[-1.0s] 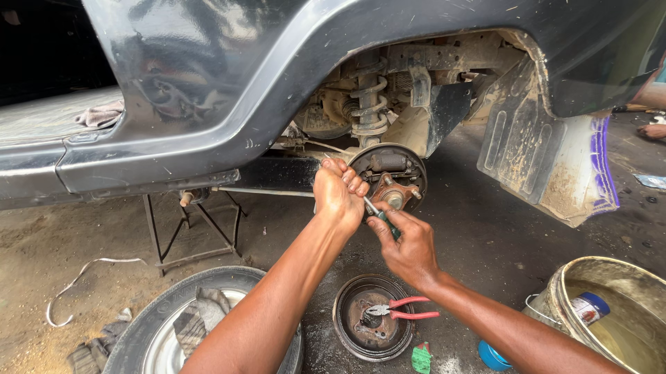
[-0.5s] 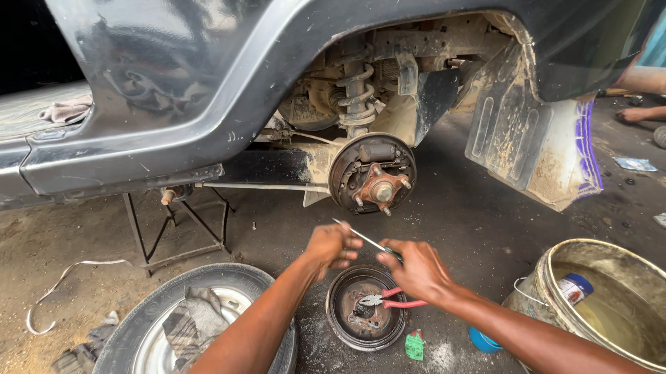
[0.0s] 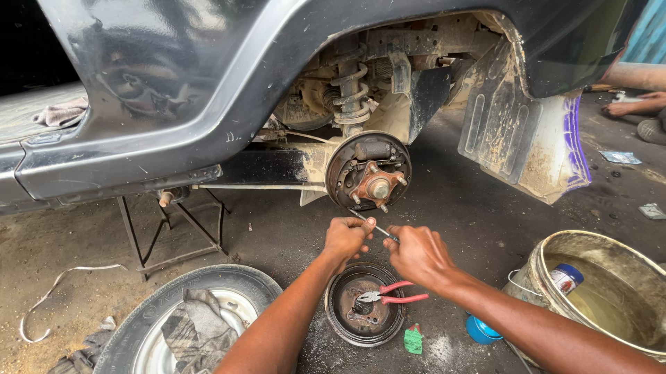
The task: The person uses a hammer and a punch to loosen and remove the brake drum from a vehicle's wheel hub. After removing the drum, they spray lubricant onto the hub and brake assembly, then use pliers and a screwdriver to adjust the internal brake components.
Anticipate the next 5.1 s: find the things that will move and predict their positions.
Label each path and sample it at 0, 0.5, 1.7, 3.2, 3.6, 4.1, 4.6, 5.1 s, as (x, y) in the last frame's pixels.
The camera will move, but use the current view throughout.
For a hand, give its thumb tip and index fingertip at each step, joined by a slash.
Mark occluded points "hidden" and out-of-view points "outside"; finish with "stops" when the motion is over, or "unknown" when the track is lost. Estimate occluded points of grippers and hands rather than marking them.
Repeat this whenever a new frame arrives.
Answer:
green-handled screwdriver: (383, 232) (377, 232) (365, 242) (364, 232) (371, 237) (422, 234) (422, 220) (410, 230)
left hand: (375, 220)/(372, 231) (358, 205)/(323, 199) (340, 191)/(329, 183) (342, 187)/(330, 179) (341, 189)/(331, 180) (366, 221)/(355, 213) (364, 215)/(359, 215) (366, 210)/(361, 214)
right hand: (387, 243)/(387, 231) (376, 245)/(381, 239) (367, 262)/(373, 241) (371, 254)/(373, 226) (374, 251)/(377, 231) (425, 241)/(427, 242) (426, 223)/(424, 224) (412, 234)/(408, 233)

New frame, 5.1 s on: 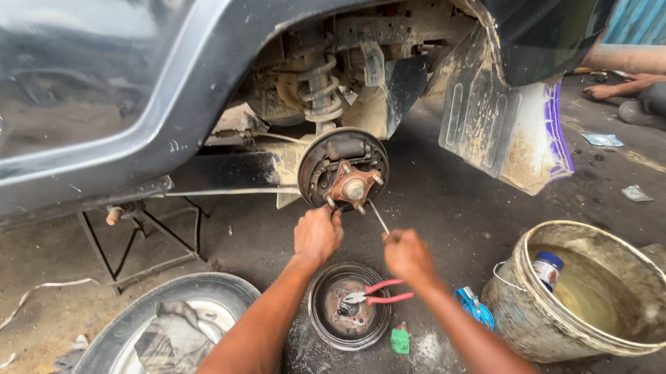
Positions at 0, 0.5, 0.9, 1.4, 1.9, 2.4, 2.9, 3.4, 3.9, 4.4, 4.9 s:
green-handled screwdriver: (386, 231) (391, 220) (377, 231) (368, 224) (405, 233) (412, 213) (360, 253) (368, 246) (430, 232) (405, 214) (389, 197)
left hand: (339, 213)/(334, 217) (338, 208)/(333, 212) (341, 209)/(332, 213) (338, 217)/(332, 217) (343, 218)/(341, 216) (365, 226)/(359, 223) (360, 228)/(356, 219) (362, 226)/(356, 217) (348, 218)/(343, 213) (338, 209)/(330, 216) (342, 209)/(336, 210)
right hand: (388, 235)/(384, 234) (398, 224)/(405, 235) (376, 234)/(379, 235) (362, 223)/(354, 235) (396, 230)/(409, 233) (410, 216)/(418, 223) (356, 241)/(349, 251) (361, 231)/(357, 243) (421, 220)/(417, 237) (398, 203)/(391, 214) (373, 194)/(379, 202)

